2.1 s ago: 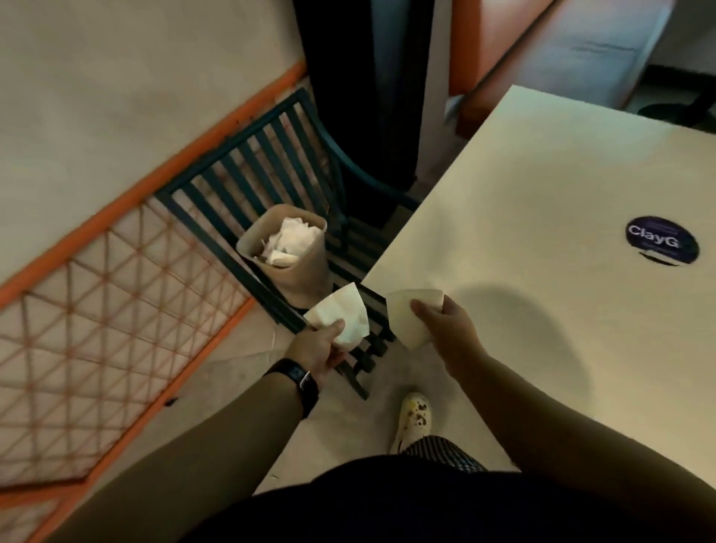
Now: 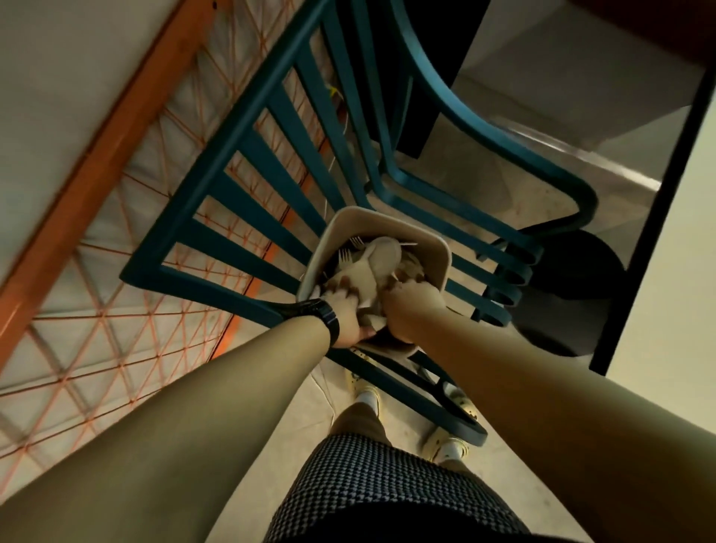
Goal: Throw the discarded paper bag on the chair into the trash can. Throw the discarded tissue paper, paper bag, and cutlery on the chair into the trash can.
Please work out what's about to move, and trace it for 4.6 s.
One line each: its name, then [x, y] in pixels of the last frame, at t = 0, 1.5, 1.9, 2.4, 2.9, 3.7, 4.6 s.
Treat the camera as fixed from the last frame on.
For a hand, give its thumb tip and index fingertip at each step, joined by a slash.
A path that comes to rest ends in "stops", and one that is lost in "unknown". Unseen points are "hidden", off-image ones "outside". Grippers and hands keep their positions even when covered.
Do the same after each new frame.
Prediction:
left hand: [376, 326]/[357, 286] outside outside outside outside outside outside
right hand: [389, 313]/[389, 301] outside outside outside outside outside outside

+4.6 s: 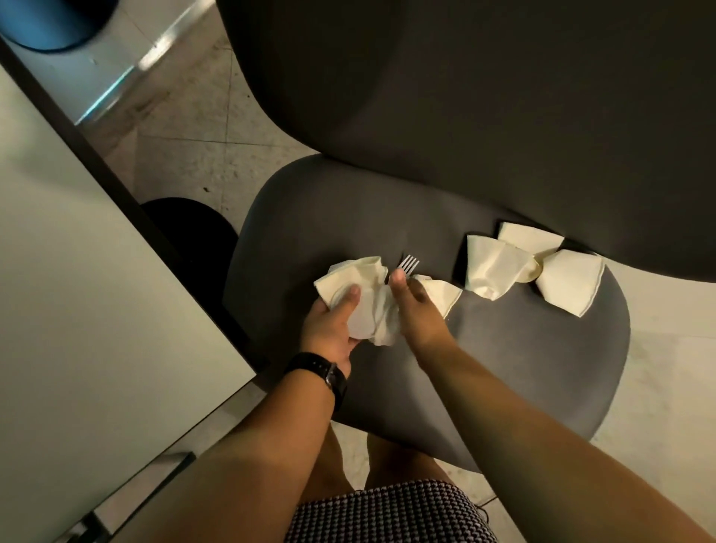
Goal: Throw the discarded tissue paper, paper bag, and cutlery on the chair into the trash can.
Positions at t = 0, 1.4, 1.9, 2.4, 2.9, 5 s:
paper cup with lid and tissue: [358, 297] [342, 337] [315, 386] outside outside outside
paper cup with plastic cutlery: [434, 291] [431, 309] [421, 352] [273, 523] outside outside
left hand: [359, 288]/[354, 280] [335, 328]/[327, 321] [302, 390]/[297, 373] outside outside outside
right hand: [392, 269]/[384, 283] [440, 307]/[452, 289] [438, 356]/[446, 347] [280, 530]/[296, 502] outside outside

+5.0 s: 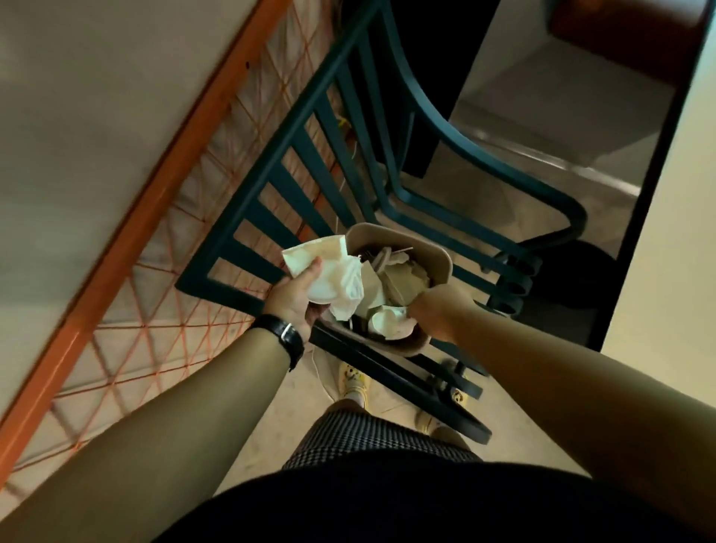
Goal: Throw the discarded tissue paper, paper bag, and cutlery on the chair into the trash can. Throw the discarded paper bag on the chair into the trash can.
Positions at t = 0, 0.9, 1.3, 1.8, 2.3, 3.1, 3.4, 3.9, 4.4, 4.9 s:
paper cup with lid and tissue: [326, 274] [370, 279] [371, 275] [372, 288] stops
paper cup with plastic cutlery: [394, 319] [407, 283] [409, 282] [405, 304] hidden hidden hidden hidden hidden hidden
left hand: [325, 259]/[321, 264] [370, 320]/[371, 281] [366, 316]/[375, 280] [371, 311]/[372, 263] [533, 353]/[552, 304] outside outside outside outside outside
right hand: [412, 309]/[417, 310] [373, 322]/[393, 279] [379, 323]/[396, 280] [406, 322]/[420, 275] [553, 361]/[578, 323] outside outside outside outside outside

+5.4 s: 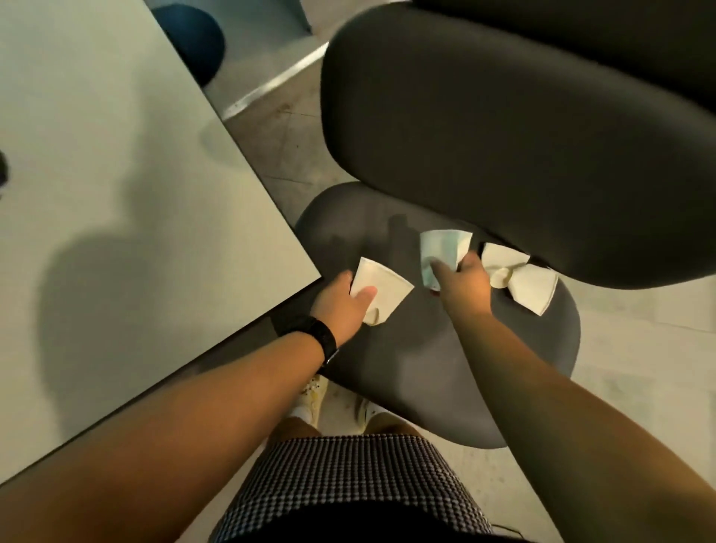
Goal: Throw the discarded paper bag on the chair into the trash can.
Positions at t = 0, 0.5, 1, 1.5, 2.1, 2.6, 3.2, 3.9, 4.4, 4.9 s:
flattened white paper cup: [380, 290] [213, 332] outside outside outside outside outside stops
crumpled white paper cup: [444, 255] [265, 248] outside outside outside outside stops
left hand: [372, 284]/[364, 285] [174, 347]/[177, 342] outside outside outside outside outside outside [142, 529]/[156, 510] [315, 375]/[318, 371]
right hand: [435, 257]/[447, 257] [231, 268]/[245, 254] outside outside outside outside outside outside outside/[201, 526] [387, 419]/[394, 420]

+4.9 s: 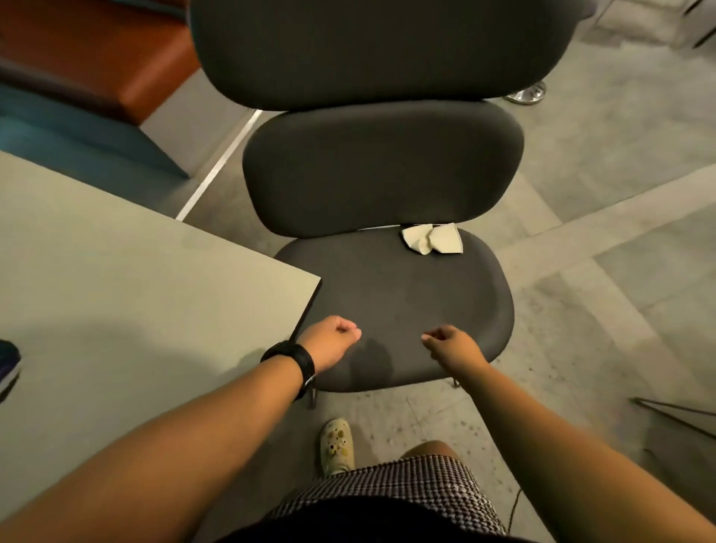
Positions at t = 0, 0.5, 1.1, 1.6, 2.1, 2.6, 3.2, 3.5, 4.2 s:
flattened paper cup with round base: [417, 237] [417, 237] [418, 236] [412, 247] [329, 235] [138, 539] outside outside outside
flattened white paper cup: [445, 238] [445, 238] [435, 238] [442, 264] [364, 240] [206, 462] outside outside outside
left hand: [359, 331]/[358, 331] [396, 262]/[389, 265] [417, 229]/[408, 242] [419, 245]/[412, 254] [337, 236]/[331, 243] outside/[159, 537] outside outside outside
right hand: [418, 336]/[424, 341] [452, 276]/[454, 274] [436, 243]/[431, 222] [448, 257]/[443, 247] [362, 229]/[355, 218] [192, 447]/[173, 424] outside outside outside

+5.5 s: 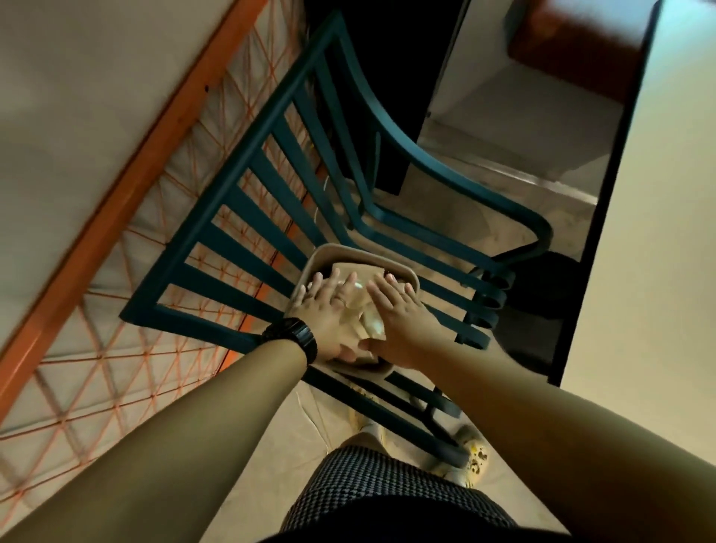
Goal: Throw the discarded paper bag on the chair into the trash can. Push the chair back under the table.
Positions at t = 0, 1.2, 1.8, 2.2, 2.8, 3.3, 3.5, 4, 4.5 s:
left hand: [367, 349]/[353, 267] outside outside outside unknown
right hand: [359, 338]/[369, 274] outside outside outside unknown

